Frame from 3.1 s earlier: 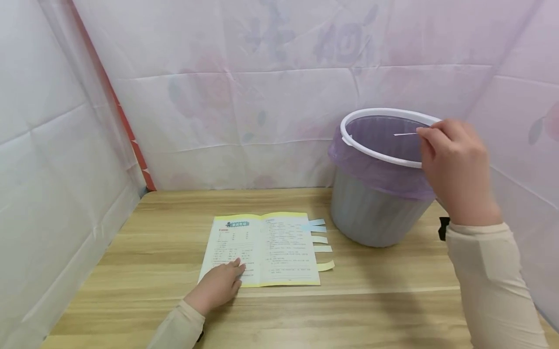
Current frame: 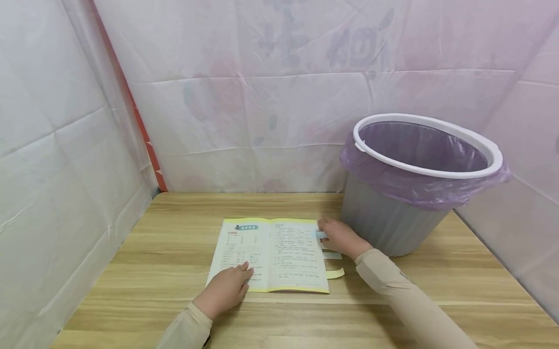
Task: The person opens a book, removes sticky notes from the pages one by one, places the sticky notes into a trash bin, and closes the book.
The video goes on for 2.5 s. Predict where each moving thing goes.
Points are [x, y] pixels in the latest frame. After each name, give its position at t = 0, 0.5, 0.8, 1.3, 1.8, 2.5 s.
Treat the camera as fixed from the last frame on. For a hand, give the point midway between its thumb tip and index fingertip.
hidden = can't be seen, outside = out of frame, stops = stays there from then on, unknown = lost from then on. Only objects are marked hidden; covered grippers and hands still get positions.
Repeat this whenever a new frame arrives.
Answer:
blue sticky tab: [321, 235] [318, 235] [317, 233] [318, 229] [318, 214] [422, 128]
right hand: [332, 239] [332, 236] [332, 235] [334, 230] [338, 217] [455, 124]

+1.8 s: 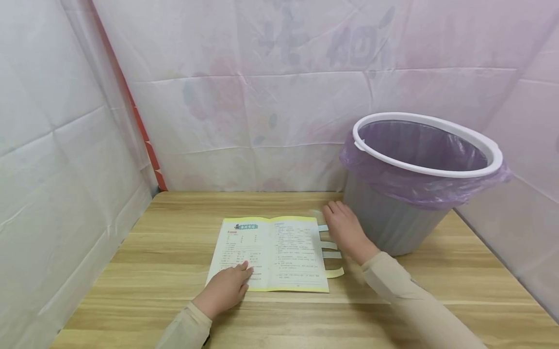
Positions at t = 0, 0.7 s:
blue sticky tab: [318, 213] [422, 127]
right hand: [338, 217] [455, 123]

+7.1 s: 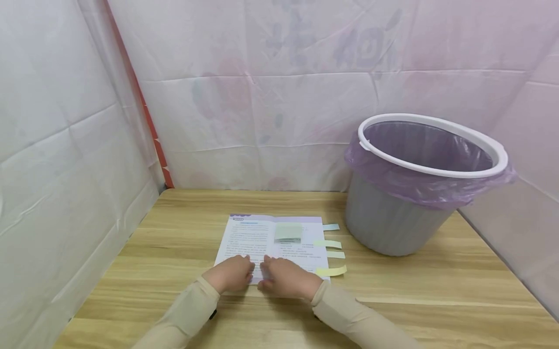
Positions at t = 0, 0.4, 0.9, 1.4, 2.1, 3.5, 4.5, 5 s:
pale green square sticky note: [288, 232] [281, 231] [281, 229] [285, 223] [290, 219] [299, 210] [321, 183] hidden
right hand: [268, 278] [295, 239] [300, 232] [305, 230] [313, 225] [320, 215] [355, 190] unknown

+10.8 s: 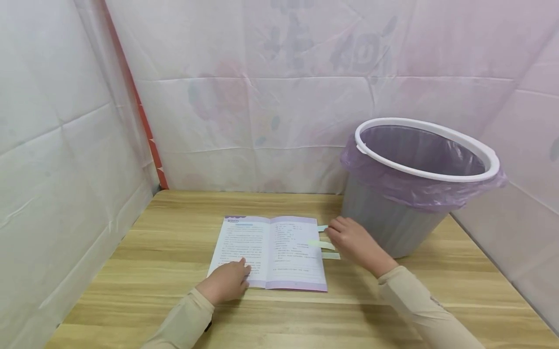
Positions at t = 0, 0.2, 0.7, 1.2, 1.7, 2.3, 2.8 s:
pale green sticky tab: [322, 244] [319, 244] [316, 245] [315, 243] [316, 239] [323, 210] [390, 153]

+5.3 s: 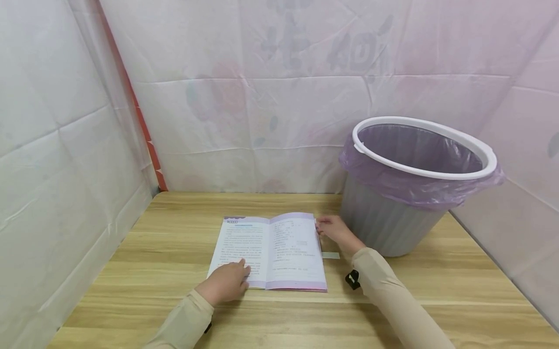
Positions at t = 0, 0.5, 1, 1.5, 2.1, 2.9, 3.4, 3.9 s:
left hand: [254, 281] [254, 281] [251, 281] [254, 249] [268, 251] [246, 276] [252, 286] [253, 286]
right hand: [327, 225] [323, 248] [301, 264] [280, 256] [265, 274] [308, 270] [312, 255] [300, 245]

